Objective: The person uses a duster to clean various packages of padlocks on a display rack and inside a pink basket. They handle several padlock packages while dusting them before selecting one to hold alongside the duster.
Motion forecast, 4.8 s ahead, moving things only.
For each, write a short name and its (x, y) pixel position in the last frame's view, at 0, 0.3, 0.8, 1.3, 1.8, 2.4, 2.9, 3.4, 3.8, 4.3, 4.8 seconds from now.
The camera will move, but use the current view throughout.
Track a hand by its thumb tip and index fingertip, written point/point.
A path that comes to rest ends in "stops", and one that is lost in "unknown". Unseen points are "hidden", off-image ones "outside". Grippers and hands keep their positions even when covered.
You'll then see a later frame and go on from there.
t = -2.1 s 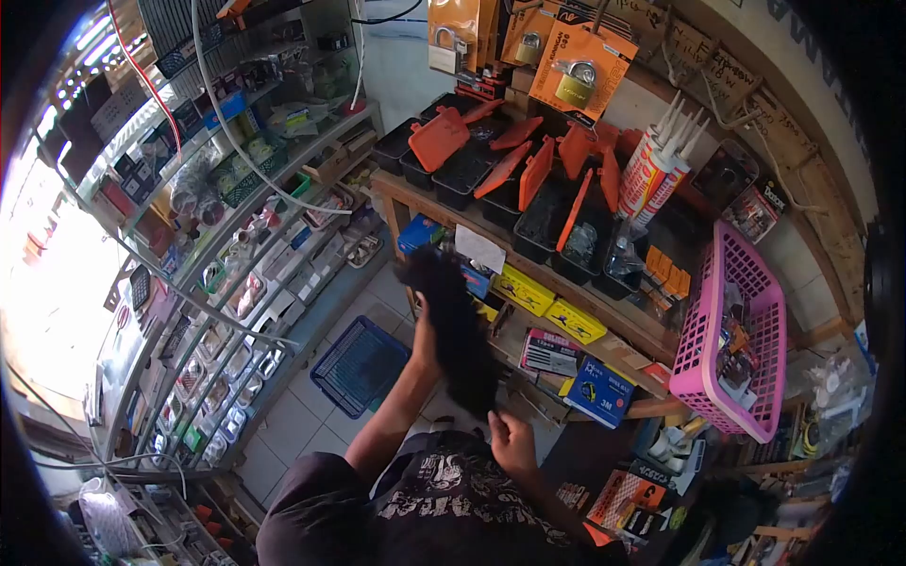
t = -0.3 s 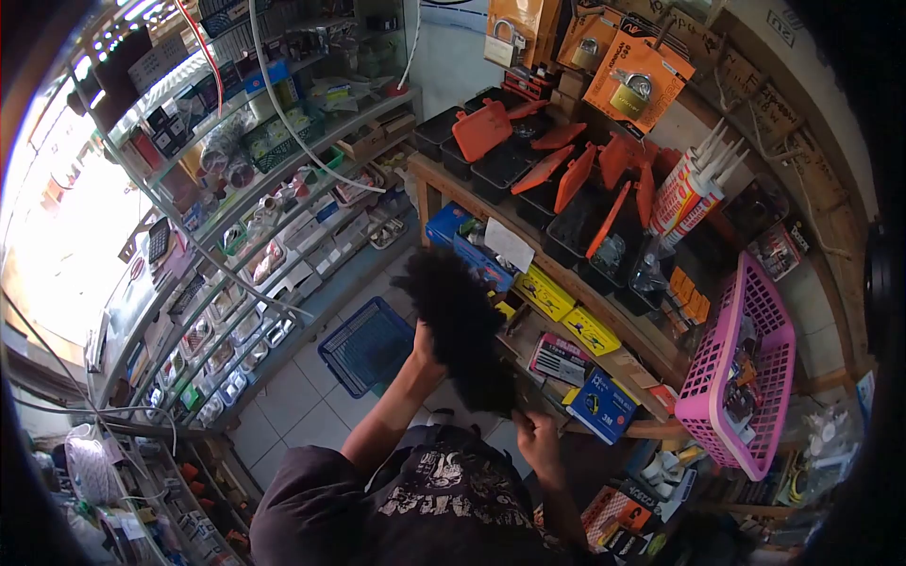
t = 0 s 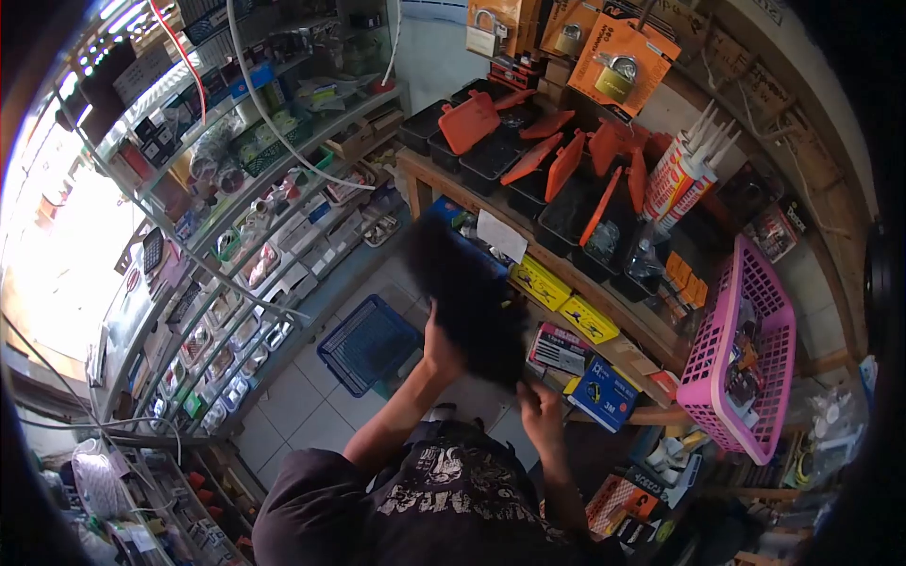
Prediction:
black feather duster with pink handle: (467, 301) (483, 287) (444, 320) (480, 373) (775, 375) (760, 363) stops
orange brass padlock package: hidden (443, 294) (405, 270) (372, 249) (427, 276) (472, 293) (483, 349) (463, 351) (487, 190) (526, 8) (530, 36)
left hand: (468, 303)/(490, 290) (439, 290)/(491, 286) (377, 262)/(424, 244) (326, 243)/(365, 227) (391, 255)/(423, 247) (442, 263)/(478, 264) (479, 325)/(489, 324) (446, 353)/(449, 362) (468, 196)/(467, 207) (493, 3)/(496, 27) (502, 36)/(499, 60)
right hand: (517, 386)/(518, 392) (517, 371)/(519, 377) (488, 402)/(488, 413) (510, 436)/(515, 450) (750, 470)/(739, 489) (788, 366)/(799, 366) (475, 376)/(479, 354) (472, 373)/(471, 372) (504, 224)/(502, 227) (565, 38)/(558, 48) (559, 68)/(548, 74)

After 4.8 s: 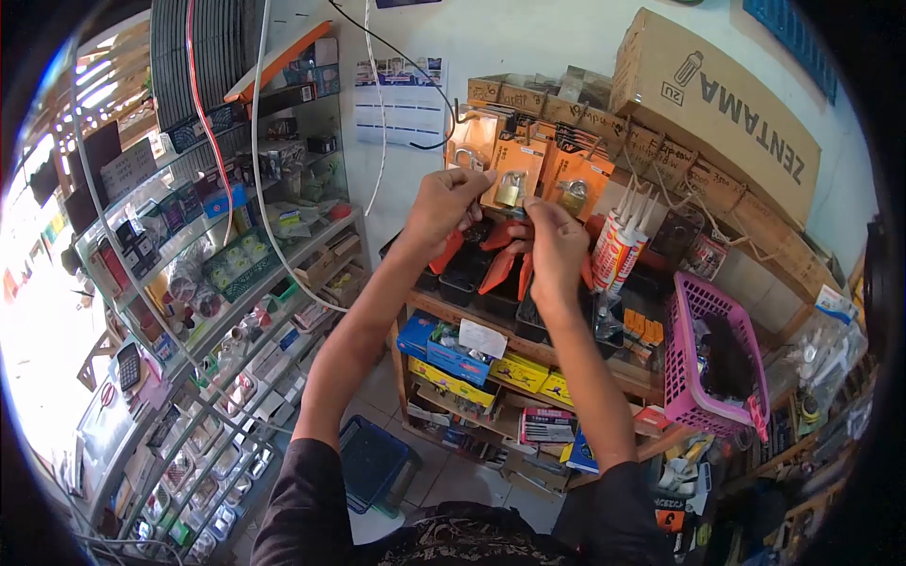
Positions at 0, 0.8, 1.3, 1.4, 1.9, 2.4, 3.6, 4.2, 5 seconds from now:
black feather duster with pink handle: (723, 357) (723, 357) (723, 357) (723, 357) (723, 357) (738, 358) (764, 392) (552, 404) (475, 437)
orange brass padlock package: (514, 177) (526, 159) stops
orange brass padlock package: hidden hidden hidden hidden hidden hidden (720, 316) (487, 387) hidden
left hand: (492, 177)/(489, 196) (503, 177)/(513, 194) (507, 169)/(509, 183) (507, 170)/(508, 183) (511, 359)/(513, 358) (683, 348)/(682, 345) (730, 299)/(728, 302) (449, 367)/(492, 356) (477, 437)/(478, 415)
right hand: (535, 198)/(524, 202) (535, 189)/(525, 198) (535, 179)/(538, 186) (535, 177)/(537, 184) (547, 406)/(541, 390) (753, 405)/(759, 397) (761, 495)/(774, 483) (624, 474)/(627, 485) (553, 483)/(564, 491)

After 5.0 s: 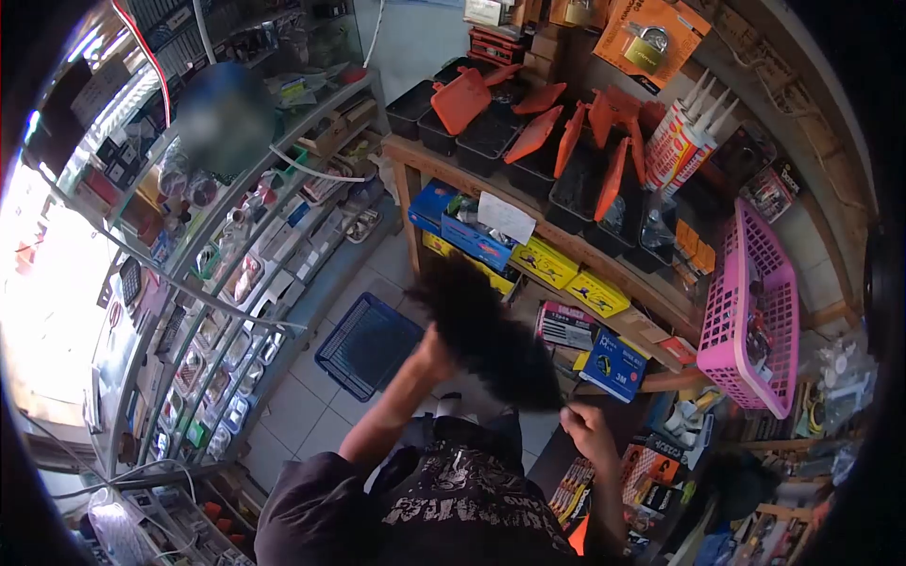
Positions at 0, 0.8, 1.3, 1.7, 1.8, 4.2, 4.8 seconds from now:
black feather duster with pink handle: (484, 337) (480, 332) (475, 319) (477, 321) (469, 321) (425, 282) (417, 307)
left hand: (484, 343)/(490, 313) (402, 278)/(457, 275) (383, 268)/(444, 240) (386, 264)/(447, 242) (377, 248)/(442, 237) (480, 312)/(493, 290) (408, 277)/(432, 259)
right hand: (562, 411)/(571, 423) (563, 409)/(569, 425) (533, 417)/(537, 434) (525, 420)/(526, 436) (522, 422)/(523, 437) (498, 389)/(503, 405) (492, 396)/(501, 409)

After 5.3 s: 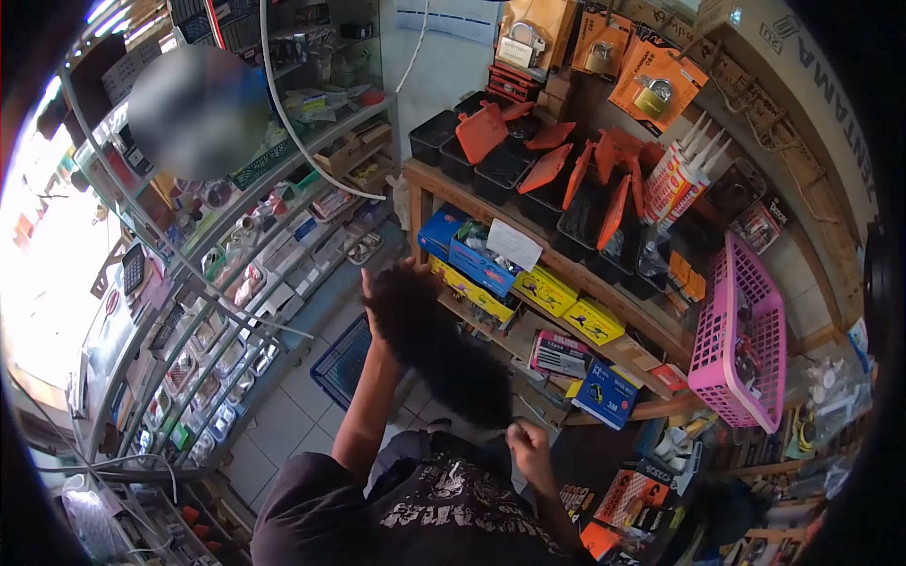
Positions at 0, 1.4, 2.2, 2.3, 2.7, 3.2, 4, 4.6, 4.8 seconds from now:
black feather duster with pink handle: (439, 347) (451, 338) (447, 325) (451, 324) (446, 346) (458, 341) (453, 340) (466, 329) (477, 361)
orange brass padlock package: hidden hidden (417, 325) (419, 324) (387, 308) (406, 305) (397, 286) (409, 279) (413, 276)
left hand: (380, 272)/(418, 257) (382, 285)/(421, 270) (396, 297)/(441, 287) (390, 293)/(434, 283) (380, 281)/(418, 268) (396, 285)/(425, 271) (389, 270)/(429, 259) (423, 286)/(460, 279) (389, 265)/(422, 254)
right hand: (507, 427)/(513, 443) (510, 423)/(519, 435) (496, 404)/(503, 407) (491, 409)/(496, 412) (501, 422)/(505, 436) (502, 425)/(511, 440) (501, 424)/(509, 441) (507, 417)/(510, 437) (540, 437)/(538, 452)

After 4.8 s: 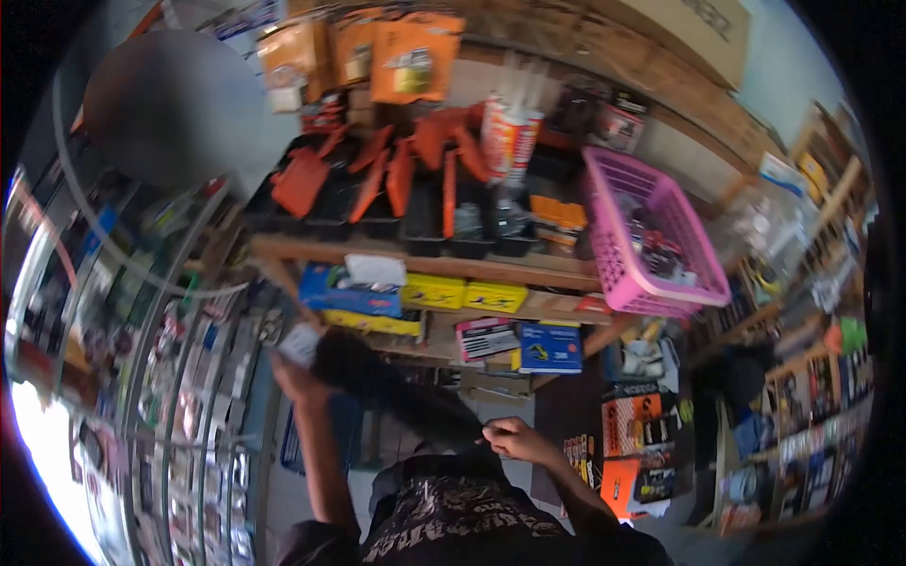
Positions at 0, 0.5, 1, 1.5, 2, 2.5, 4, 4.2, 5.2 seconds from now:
black feather duster with pink handle: (396, 389) (689, 223) (663, 229) (663, 229) (663, 229) (663, 229) (663, 229) (663, 229) (722, 258)
orange brass padlock package: (300, 344) (319, 356) (394, 379) (389, 366) (312, 40) (308, 46) (350, 41) hidden hidden
left hand: (274, 345)/(299, 320) (285, 346)/(311, 327) (378, 364)/(387, 354) (374, 362)/(382, 358) (278, 76)/(291, 102) (273, 64)/(286, 85) (377, 85)/(369, 39) (368, 102)/(360, 48) (642, 211)/(640, 198)
right hand: (488, 429)/(496, 442) (721, 303)/(725, 297) (573, 292)/(576, 275) (400, 361)/(416, 358) (338, 30)/(348, 67) (341, 25)/(335, 63) (693, 347)/(671, 337) (750, 314)/(737, 301) (764, 299)/(755, 283)

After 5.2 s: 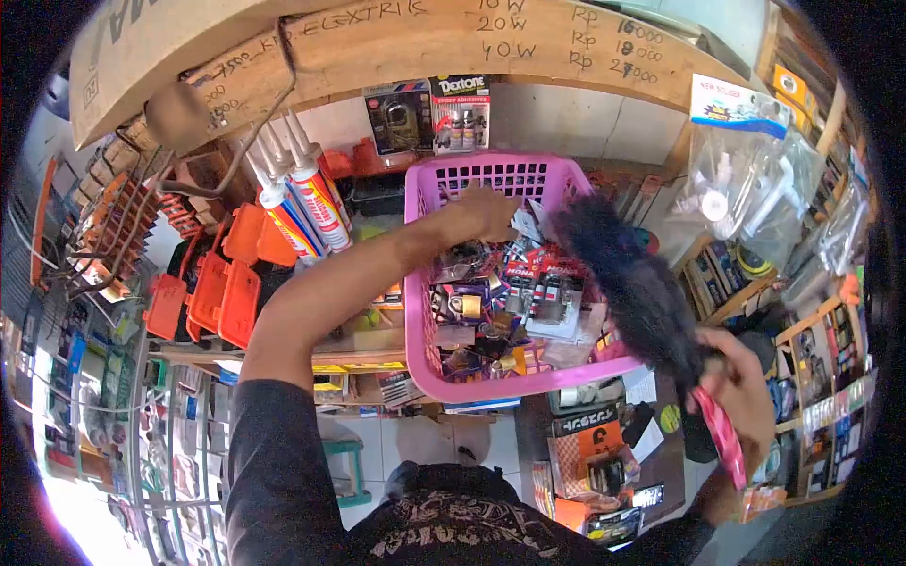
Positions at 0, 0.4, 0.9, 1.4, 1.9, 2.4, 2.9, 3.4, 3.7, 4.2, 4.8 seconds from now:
black feather duster with pink handle: (634, 290) (648, 331) (646, 319) (649, 326) (644, 320) (642, 325) (639, 320) (632, 313) stops
red and grey silver padlock package: hidden hidden (507, 235) (522, 189) (529, 268) stops
red and grey silver padlock package: hidden hidden hidden hidden hidden (504, 248) (502, 237) (530, 216) (544, 192) (541, 226) (541, 226)
left hand: (507, 230)/(509, 209) (474, 182)/(486, 172) (519, 211)/(521, 206) (523, 174)/(511, 166) (532, 231)/(534, 230) (503, 228)/(506, 219) (489, 210)/(506, 222) (526, 194)/(528, 191) (538, 167)/(535, 166) (532, 207)/(536, 200) (500, 225)/(510, 218)
right hand: (699, 381)/(692, 339) (716, 449)/(719, 408) (716, 427)/(716, 392) (712, 439)/(714, 407) (716, 428)/(713, 399) (706, 435)/(709, 408) (705, 429)/(707, 402) (703, 419)/(706, 392) (701, 418)/(705, 388) (699, 425)/(700, 396) (699, 421)/(697, 398)

